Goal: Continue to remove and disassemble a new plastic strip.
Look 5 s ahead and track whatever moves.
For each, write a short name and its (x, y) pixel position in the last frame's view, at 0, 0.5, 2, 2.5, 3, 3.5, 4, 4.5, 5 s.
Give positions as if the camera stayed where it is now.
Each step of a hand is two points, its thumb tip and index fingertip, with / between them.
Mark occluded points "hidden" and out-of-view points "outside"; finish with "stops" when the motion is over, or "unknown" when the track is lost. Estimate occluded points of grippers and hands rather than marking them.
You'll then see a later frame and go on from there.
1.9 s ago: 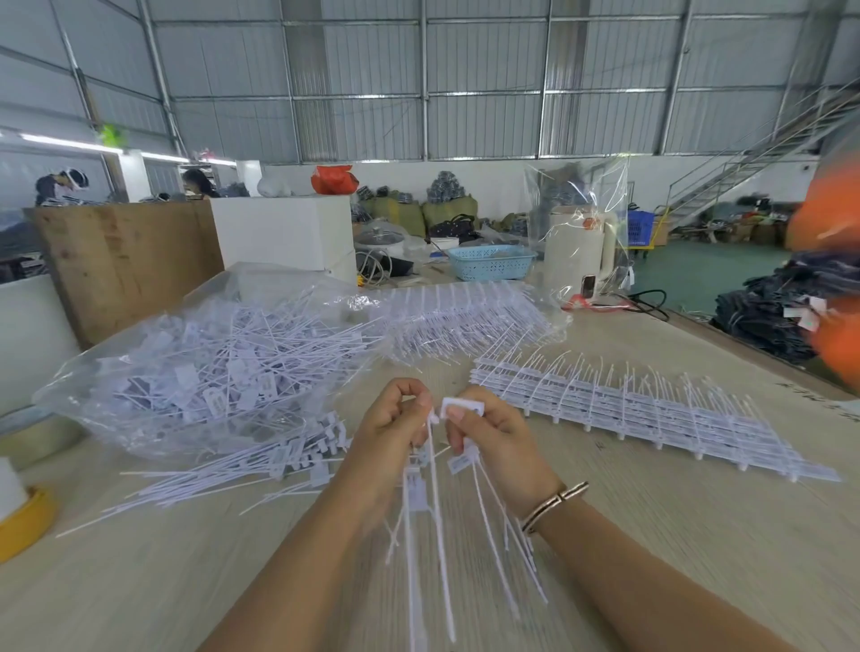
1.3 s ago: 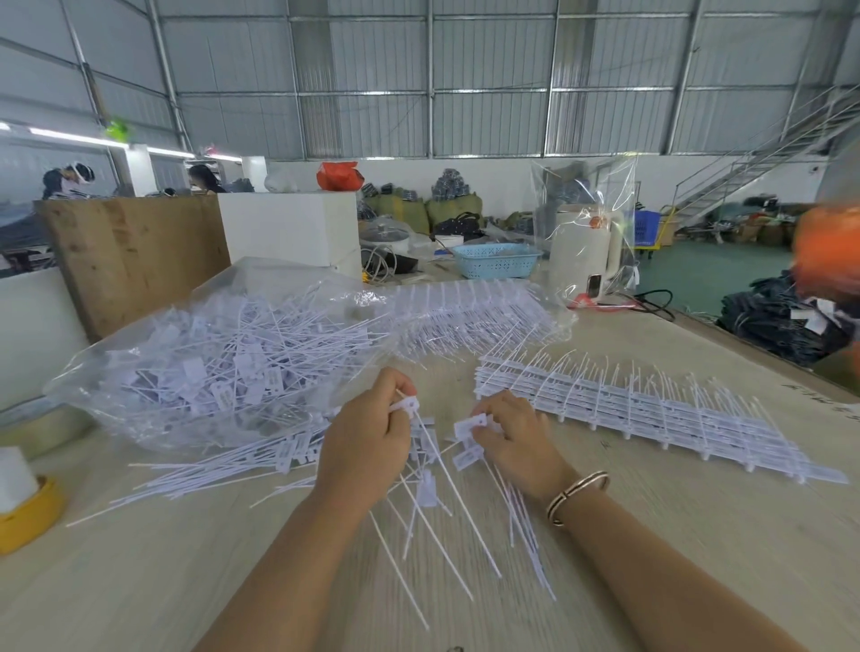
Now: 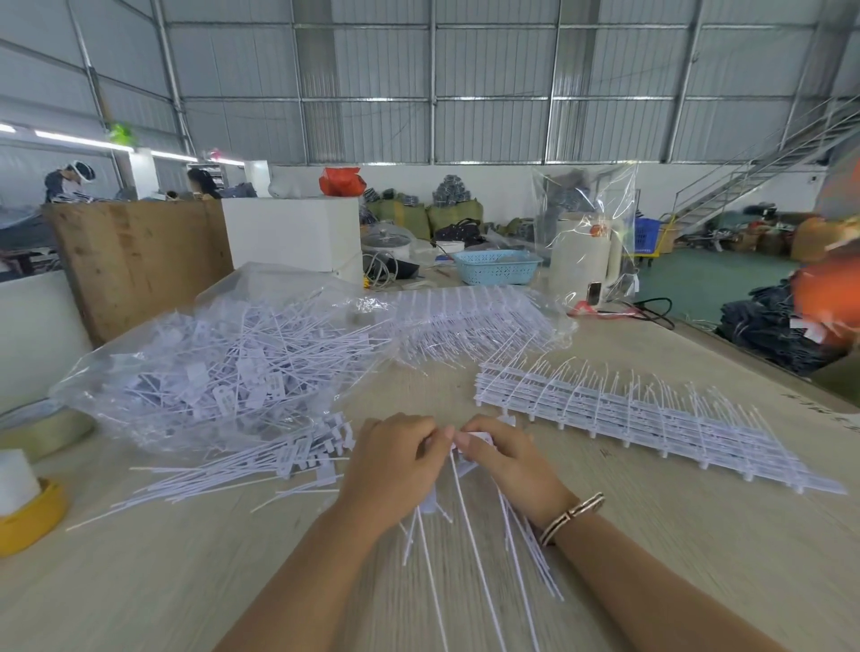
short white plastic seal strip: (446, 441) (448, 437) (432, 428) (443, 444) (455, 440) (450, 432) (413, 427) (414, 423) (448, 430)
white plastic pull seal: hidden hidden hidden hidden hidden (474, 427) (506, 448) (478, 501) hidden
left hand: (449, 424)/(421, 461) (445, 405)/(457, 445) (429, 416)/(435, 431) (442, 426)/(449, 439) (449, 424)/(442, 453) (446, 408)/(447, 438) (408, 392)/(414, 411) (409, 414)/(411, 414) (452, 424)/(457, 410)
right hand: (446, 434)/(453, 453) (454, 421)/(455, 438) (465, 442)/(460, 428) (441, 438)/(443, 450) (460, 431)/(466, 452) (455, 422)/(448, 431) (488, 403)/(488, 426) (462, 439)/(448, 426) (459, 413)/(457, 430)

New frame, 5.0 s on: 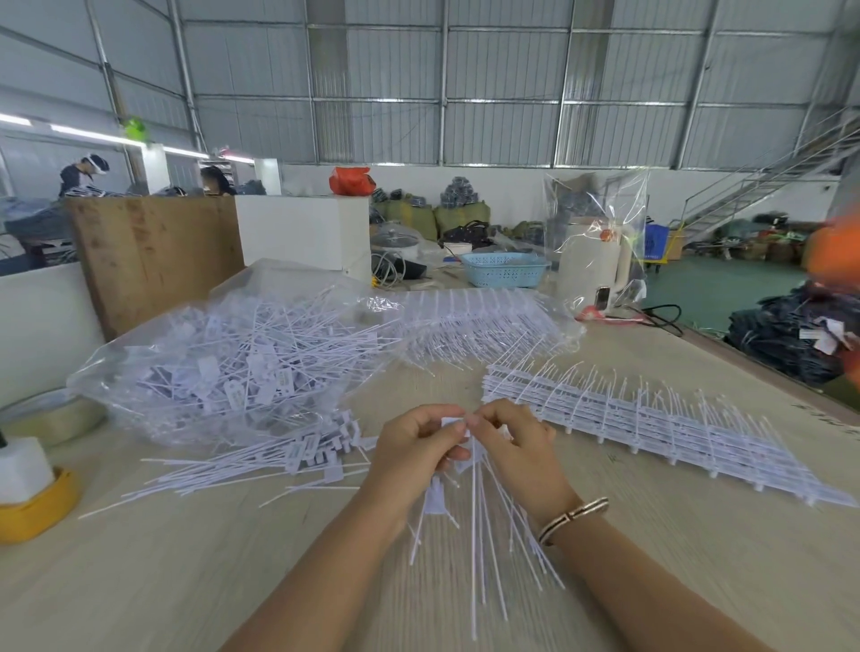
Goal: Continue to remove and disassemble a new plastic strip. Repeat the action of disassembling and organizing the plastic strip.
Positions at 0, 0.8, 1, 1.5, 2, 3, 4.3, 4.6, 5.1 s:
small bunch of white plastic seals: (503, 508) (488, 486) (481, 485) (435, 490) (409, 477) hidden hidden hidden hidden
pile of loose white plastic seals: (273, 452) (273, 452) (273, 452) (273, 452) (273, 452) (340, 463) (424, 445) (423, 449) (411, 414)
left hand: (461, 425)/(466, 411) (462, 426)/(453, 428) (442, 430)/(426, 447) (427, 435)/(414, 436) (383, 470)/(392, 438) (414, 503)/(366, 410) (451, 457)/(415, 417) (414, 507)/(413, 408) (412, 454)/(408, 389)
right hand: (468, 414)/(466, 430) (503, 400)/(520, 424) (527, 448)/(549, 474) (452, 486)/(468, 508) (458, 464)/(434, 438) (429, 482)/(435, 429) (427, 479)/(451, 406) (426, 490)/(441, 390) (426, 443)/(443, 381)

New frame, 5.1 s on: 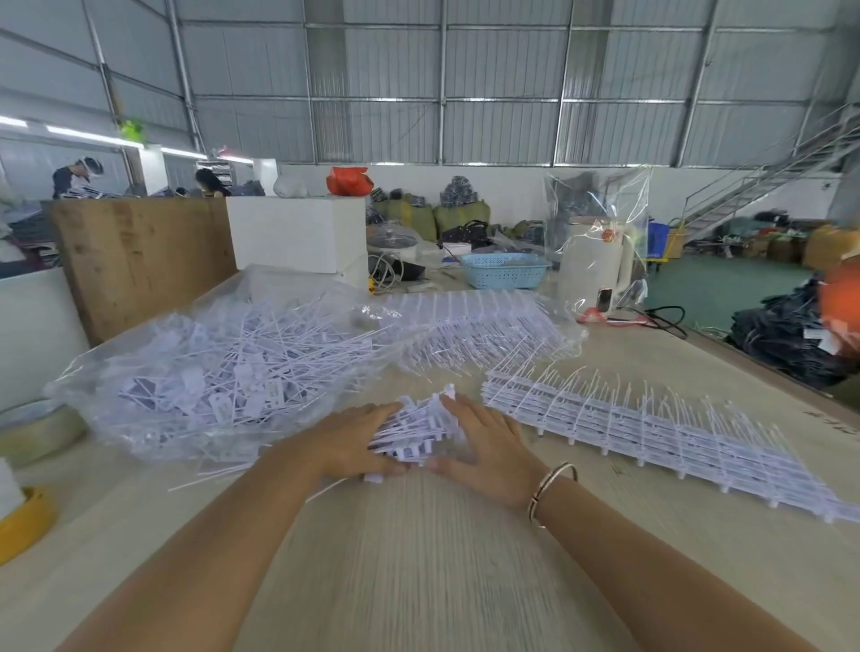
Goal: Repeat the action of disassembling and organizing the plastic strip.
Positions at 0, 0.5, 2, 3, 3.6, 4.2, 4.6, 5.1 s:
pile of loose white plastic seals: (403, 433) (386, 426) (358, 441) stops
long white plastic seal strip: hidden hidden (506, 537) (309, 523) (314, 527) (324, 527) (292, 535) (290, 526)
white plastic pull seal: hidden hidden hidden hidden hidden (537, 515) (501, 516) (483, 570)
left hand: (408, 468)/(404, 398) (421, 451)/(408, 394) (374, 386)/(399, 394) (459, 451)/(448, 480) (458, 433)/(462, 483) (471, 438)/(468, 492) (433, 402)/(436, 463) (437, 459)/(446, 467)
right hand: (422, 457)/(439, 390) (564, 433)/(553, 415) (586, 442)/(587, 467) (474, 464)/(478, 472) (466, 445)/(469, 463) (478, 450)/(483, 470) (503, 421)/(508, 455) (473, 442)/(473, 449)

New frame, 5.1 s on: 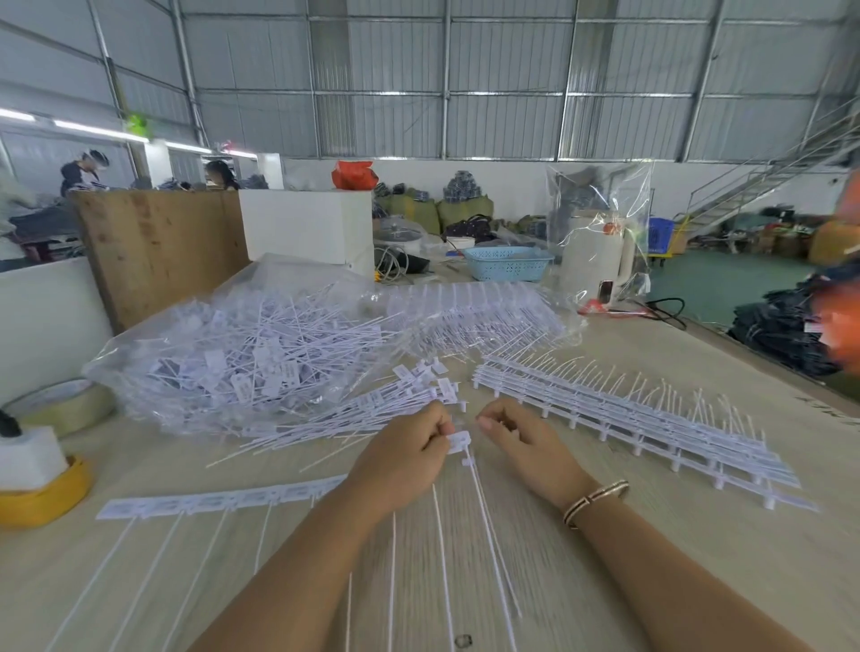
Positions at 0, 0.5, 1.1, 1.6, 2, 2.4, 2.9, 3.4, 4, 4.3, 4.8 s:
white plastic pull seal: hidden hidden hidden hidden (521, 499) (495, 523) stops
white plastic pull seal: hidden hidden hidden hidden hidden hidden hidden hidden (501, 513) (517, 496) hidden
left hand: (443, 433)/(451, 440) (460, 441)/(466, 471) (457, 428)/(461, 455) (462, 443)/(464, 472) (431, 411)/(410, 445) (438, 440)/(443, 451) (450, 417)/(445, 462) (450, 421)/(439, 456) (455, 434)/(434, 464) (437, 437)/(425, 470) (435, 444)/(449, 431)
right hand: (476, 419)/(476, 424) (462, 435)/(468, 461) (464, 437)/(464, 451) (455, 463)/(456, 485) (486, 438)/(503, 466) (469, 428)/(472, 423) (474, 416)/(457, 440) (453, 453)/(443, 432) (467, 430)/(465, 454) (481, 437)/(483, 431) (452, 470)/(432, 438)

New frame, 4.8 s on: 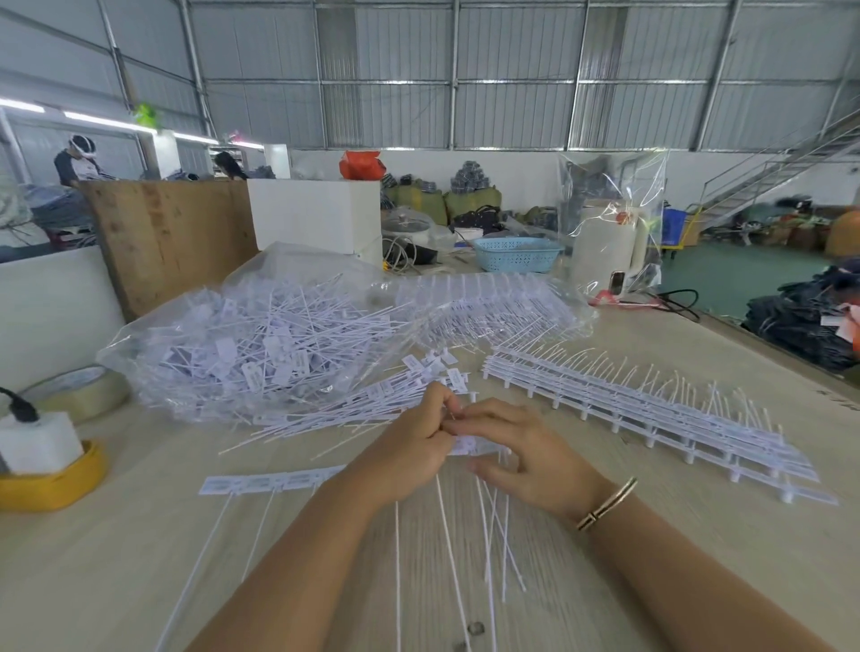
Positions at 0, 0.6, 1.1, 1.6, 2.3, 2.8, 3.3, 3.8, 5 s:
long white plastic seal strip: (333, 477) (337, 464) (348, 455) (350, 457) (335, 454) (350, 458) stops
white plastic pull seal: hidden hidden (536, 503) (496, 481) hidden hidden hidden hidden hidden
white plastic pull seal: hidden hidden hidden hidden hidden hidden (503, 490) (506, 472) hidden
left hand: (447, 434)/(461, 421) (460, 421)/(451, 457) (467, 435)/(465, 455) (450, 426)/(456, 433) (437, 408)/(441, 419) (455, 425)/(448, 444) (454, 424)/(441, 452) (443, 425)/(454, 436) (453, 422)/(454, 460)
right hand: (464, 459)/(444, 428) (468, 446)/(464, 426) (476, 432)/(472, 444) (482, 434)/(485, 425) (473, 434)/(459, 418) (462, 443)/(456, 436) (467, 426)/(465, 441) (475, 434)/(478, 408) (473, 424)/(463, 433)

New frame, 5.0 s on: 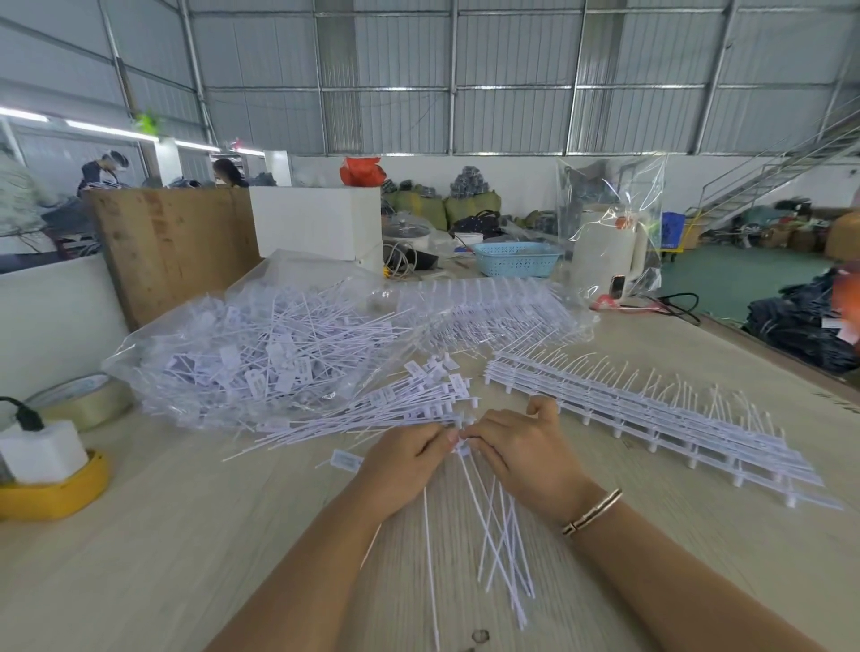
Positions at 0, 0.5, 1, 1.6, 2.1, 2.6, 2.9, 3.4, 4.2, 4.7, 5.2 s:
long white plastic seal strip: (355, 462) (359, 463) (361, 461) (444, 445) (453, 446) (457, 441) (429, 422) (458, 418) (456, 431) (447, 417) (462, 437)
white plastic pull seal: hidden (495, 497) (524, 452) hidden hidden hidden hidden hidden hidden hidden hidden
white plastic pull seal: hidden hidden hidden hidden hidden (508, 500) (537, 487) hidden hidden hidden hidden
left hand: (455, 428)/(456, 466) (458, 427)/(440, 455) (450, 421)/(434, 452) (452, 418)/(459, 407) (454, 412)/(449, 447) (465, 410)/(461, 446) (428, 390)/(418, 429) (457, 410)/(467, 393) (456, 420)/(451, 449) (443, 409)/(449, 434) (453, 432)/(471, 411)
right hand: (475, 430)/(466, 438) (476, 414)/(471, 435) (517, 390)/(508, 409) (459, 441)/(451, 408) (461, 446)/(460, 430) (471, 420)/(466, 438) (505, 407)/(505, 411) (470, 418)/(458, 397) (469, 434)/(469, 439) (518, 392)/(518, 407) (461, 450)/(445, 416)

